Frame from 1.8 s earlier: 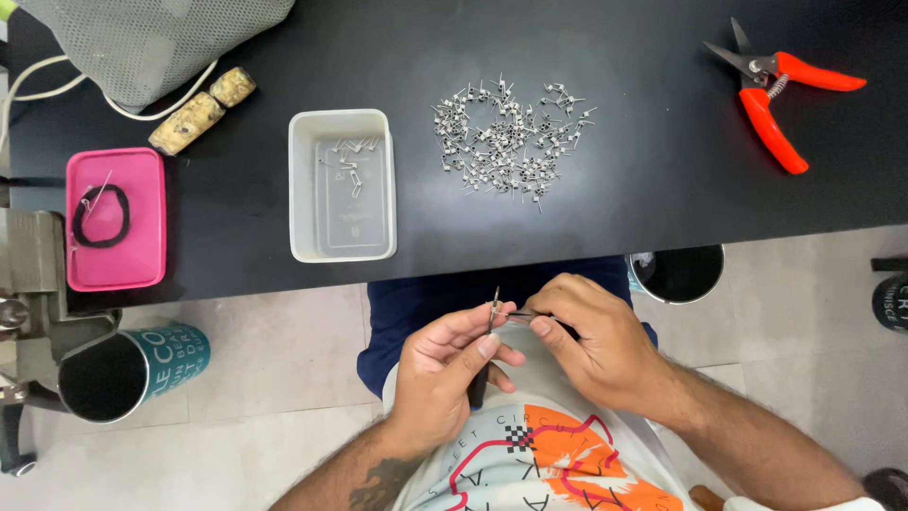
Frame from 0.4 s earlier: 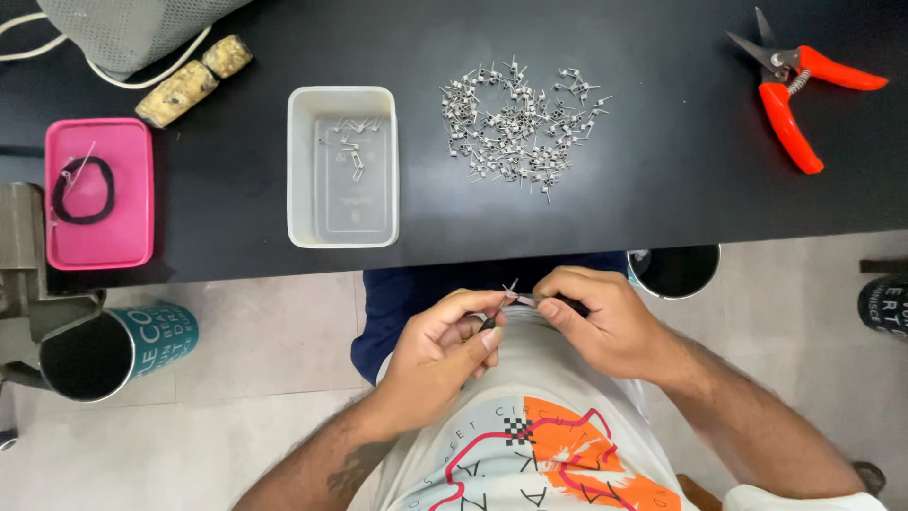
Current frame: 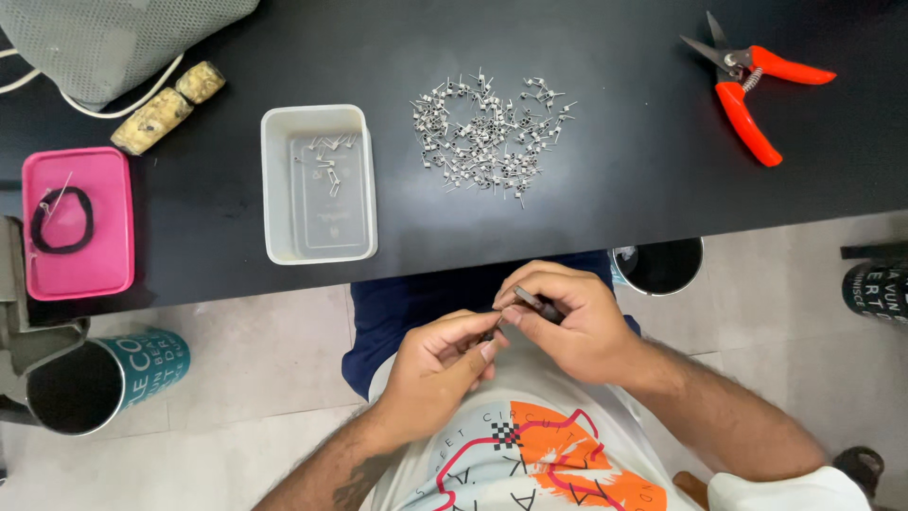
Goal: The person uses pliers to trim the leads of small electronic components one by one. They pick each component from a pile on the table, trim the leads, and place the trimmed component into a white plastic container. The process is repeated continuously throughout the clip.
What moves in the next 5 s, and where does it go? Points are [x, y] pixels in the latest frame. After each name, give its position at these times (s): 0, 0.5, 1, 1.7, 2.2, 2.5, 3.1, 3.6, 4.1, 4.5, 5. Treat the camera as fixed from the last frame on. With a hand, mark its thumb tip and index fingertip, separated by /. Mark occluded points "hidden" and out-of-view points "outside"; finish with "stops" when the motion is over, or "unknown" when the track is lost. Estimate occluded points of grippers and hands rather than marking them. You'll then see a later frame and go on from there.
black-handled needle-nose pliers: [541, 307] [553, 307] [530, 306] [521, 320] [533, 333] [540, 333] [544, 359] [546, 369] [551, 355] [546, 367] [546, 366]
thin black-handled metal pick: [477, 341] [475, 349] [470, 344] [457, 337] [478, 350] [498, 375] [491, 399] [500, 396] stops
small metal component with wire leads: [499, 314] [507, 326] [479, 300] [467, 316] [479, 336] [491, 357] [502, 397] [507, 408] [511, 396] [506, 401] [510, 407]
left hand: [494, 347]/[510, 320] [496, 354]/[512, 330] [474, 340]/[478, 302] [488, 341]/[454, 322] [498, 368]/[500, 333] [499, 370]/[497, 351] [497, 404]/[490, 399] [497, 419]/[493, 409] [502, 408]/[493, 402] [501, 409]/[493, 401] [504, 416]/[497, 409]
right hand: [507, 310]/[500, 308] [513, 320]/[519, 322] [520, 310]/[512, 302] [508, 324]/[517, 325] [524, 341]/[528, 327] [534, 349]/[537, 327] [537, 385]/[538, 353] [538, 398]/[537, 357] [545, 382]/[542, 344] [536, 396]/[539, 357] [539, 400]/[538, 356]

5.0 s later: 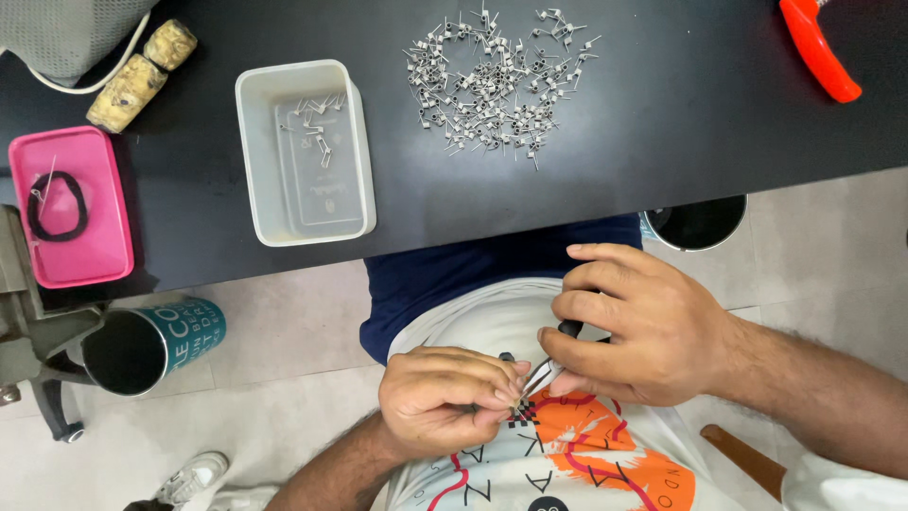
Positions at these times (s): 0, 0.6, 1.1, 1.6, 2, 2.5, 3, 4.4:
left hand: [513, 408]/[506, 400] [514, 409]/[508, 399] [511, 399]/[506, 396] [517, 391]/[502, 390] [501, 391]/[501, 389] [508, 395]/[505, 389] [511, 390]/[509, 386] [515, 395]/[505, 392]
right hand: [550, 394]/[551, 342] [547, 402]/[560, 348] [563, 372]/[572, 330] [556, 377]/[560, 339] [557, 392]/[562, 342] [555, 387]/[556, 340] [544, 386]/[553, 342] [534, 389]/[555, 344]

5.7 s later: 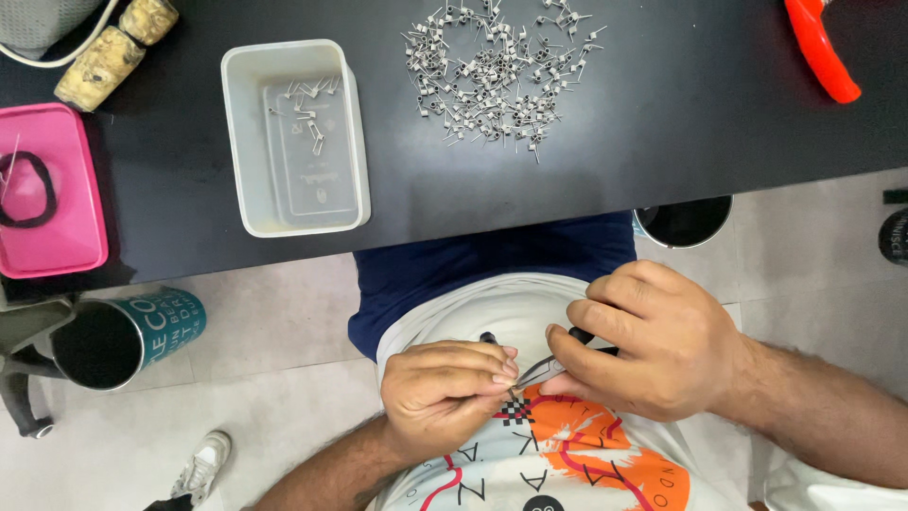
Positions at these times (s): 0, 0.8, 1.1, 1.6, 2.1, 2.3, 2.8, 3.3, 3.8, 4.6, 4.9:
black-handled needle-nose pliers: [565, 358] [564, 350] [587, 299] [584, 269] [576, 274] [578, 287] [561, 272] [558, 276] [559, 302] [550, 302] [551, 294]
thin black-handled metal pick: [502, 370] [501, 365] [486, 311] [490, 283] [496, 295] [488, 318] [489, 291] [495, 291] [453, 307] [351, 392] [393, 364]
small metal component with wire leads: [512, 389] [509, 376] [529, 302] [511, 251] [521, 267] [524, 285] [504, 261] [506, 263] [485, 286] hidden hidden
left hand: [513, 387]/[505, 385] [512, 380]/[502, 376] [522, 308]/[519, 299] [498, 302]/[511, 247] [507, 309]/[517, 262] [505, 321]/[520, 284] [503, 301]/[500, 255] [508, 305]/[505, 260] [467, 321]/[487, 282] [348, 395]/[356, 395] [206, 198]/[263, 108]
right hand: [538, 386]/[560, 337] [532, 374]/[553, 332] [551, 306]/[553, 292] [569, 275]/[566, 254] [557, 281]/[572, 249] [558, 299]/[578, 262] [540, 278]/[557, 244] [538, 283]/[557, 251] [525, 308]/[517, 295] [521, 309]/[509, 294] [550, 322]/[524, 308]

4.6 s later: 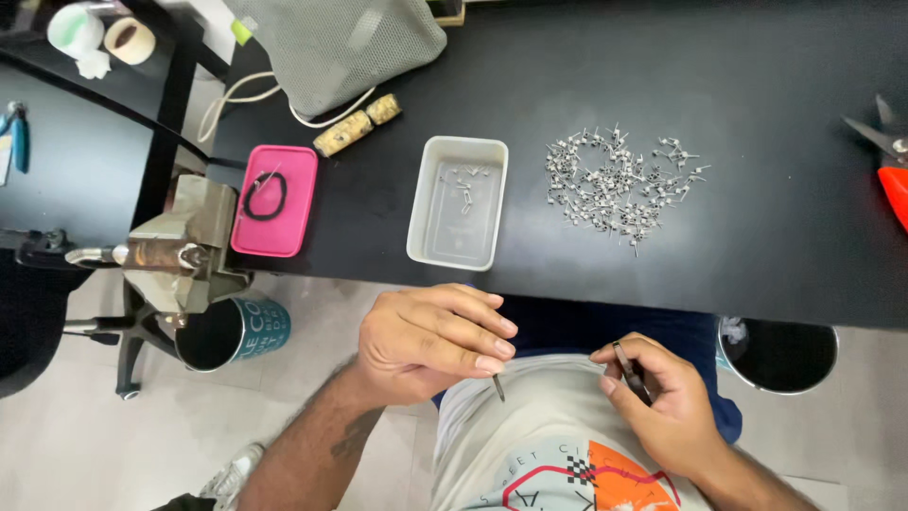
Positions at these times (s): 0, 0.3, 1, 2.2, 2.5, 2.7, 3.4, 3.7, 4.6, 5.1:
black-handled needle-nose pliers: [633, 378] [636, 370] [726, 176] [701, 352] [673, 361] [643, 359] [636, 355] [632, 361] [614, 387] [634, 361]
thin black-handled metal pick: [491, 369] [521, 360] [586, 340] [570, 379] [569, 388] [576, 379] [569, 388] [559, 376] [537, 381] [566, 367]
small metal component with wire leads: [697, 175] [697, 175] hidden [618, 354] [615, 361] [589, 354] [582, 354] [566, 339] [557, 361] [585, 346]
left hand: [488, 370]/[494, 372] [402, 224]/[455, 175] [568, 344]/[599, 339] [597, 368]/[619, 353] [601, 386]/[620, 363] [580, 386]/[591, 357] [578, 388]/[586, 355] [568, 369]/[577, 339] [558, 348]/[534, 394] [572, 379]/[586, 352]
right hand: [604, 377]/[596, 361] [631, 396]/[609, 376] [710, 177]/[707, 169] [632, 355]/[655, 346] [606, 367]/[628, 352] [618, 369]/[620, 367] [606, 361]/[619, 352] [624, 358]/[614, 354] [599, 387]/[616, 393] [623, 361]/[620, 365]

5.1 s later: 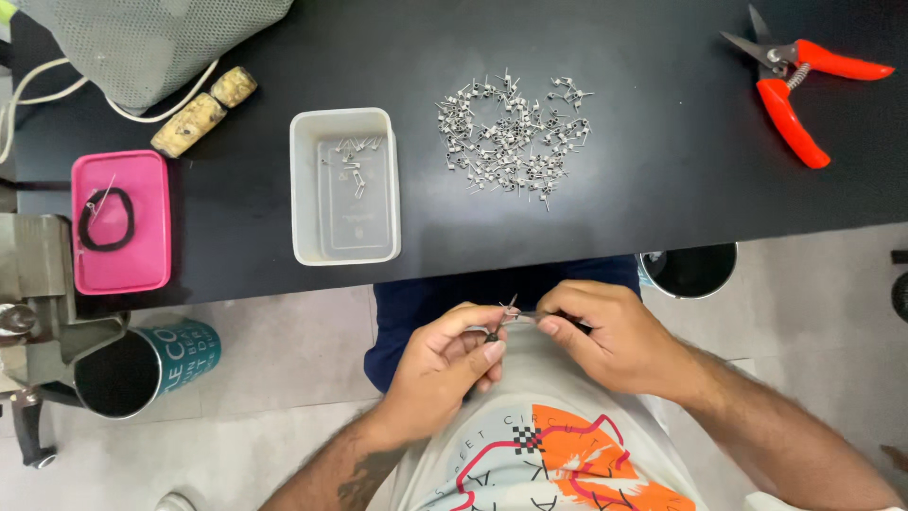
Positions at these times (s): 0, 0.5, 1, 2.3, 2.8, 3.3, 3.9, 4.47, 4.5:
black-handled needle-nose pliers: [555, 318] [564, 326] [573, 323] [540, 333] [567, 343] [575, 373] [579, 385] [590, 376] [590, 377]
thin black-handled metal pick: [491, 338] [494, 349] [503, 362] [472, 346] [520, 385] [518, 407] stops
small metal component with wire leads: [509, 309] [522, 328] [530, 343] [488, 324] [507, 364] [531, 411] [535, 424] [534, 407] [534, 407]
left hand: [499, 349]/[508, 318] [513, 357]/[528, 333] [521, 370]/[537, 351] [475, 303]/[473, 361] [518, 376]/[513, 358] [520, 422]/[523, 410] [529, 432]/[526, 420] [530, 415]/[522, 413] [529, 415]/[521, 413]
right hand: [543, 321]/[543, 323] [529, 321]/[522, 324] [530, 351]/[528, 330] [525, 339]/[533, 336] [559, 359]/[562, 338] [572, 395]/[567, 361] [572, 410]/[570, 369] [583, 396]/[580, 363] [582, 395]/[579, 363]

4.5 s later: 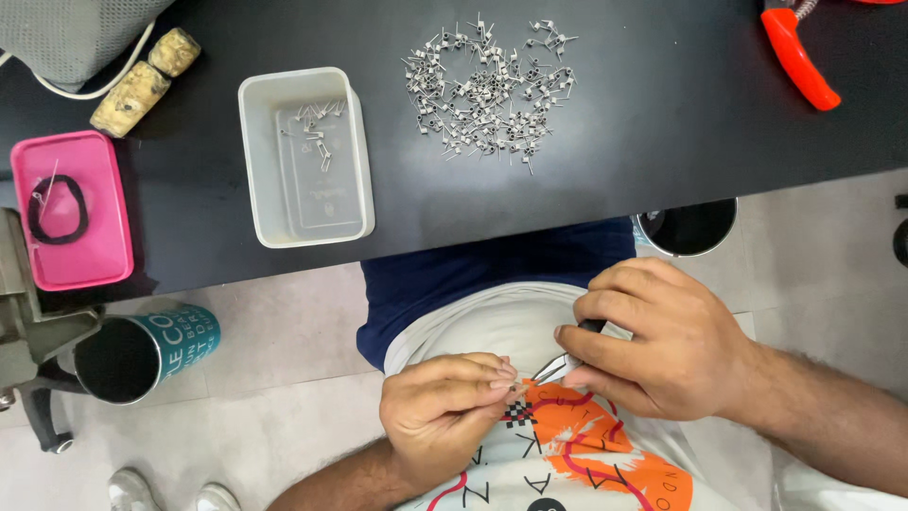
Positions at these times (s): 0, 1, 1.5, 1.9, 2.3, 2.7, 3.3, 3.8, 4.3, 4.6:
black-handled needle-nose pliers: [576, 355] [575, 362] [571, 366] [572, 352] [565, 367] [565, 369] [567, 369] [567, 355] [565, 346] [593, 302]
small metal component with wire leads: [519, 387] [519, 398] [518, 397] [517, 390] [515, 396] [516, 401] [516, 399] [516, 389] [513, 373] [550, 300]
left hand: [514, 395]/[505, 395] [510, 399]/[498, 361] [511, 397]/[515, 393] [512, 398]/[512, 384] [515, 400]/[509, 397] [518, 403]/[511, 399] [519, 400]/[512, 393] [512, 392]/[510, 385] [514, 377]/[507, 371] [554, 320]/[552, 304]
right hand: [568, 376]/[565, 340] [561, 391]/[567, 351] [553, 390]/[560, 348] [558, 375]/[562, 338] [547, 389]/[552, 350] [544, 391]/[559, 348] [550, 390]/[561, 347] [551, 380]/[556, 341] [540, 371]/[556, 327] [549, 307]/[555, 298]

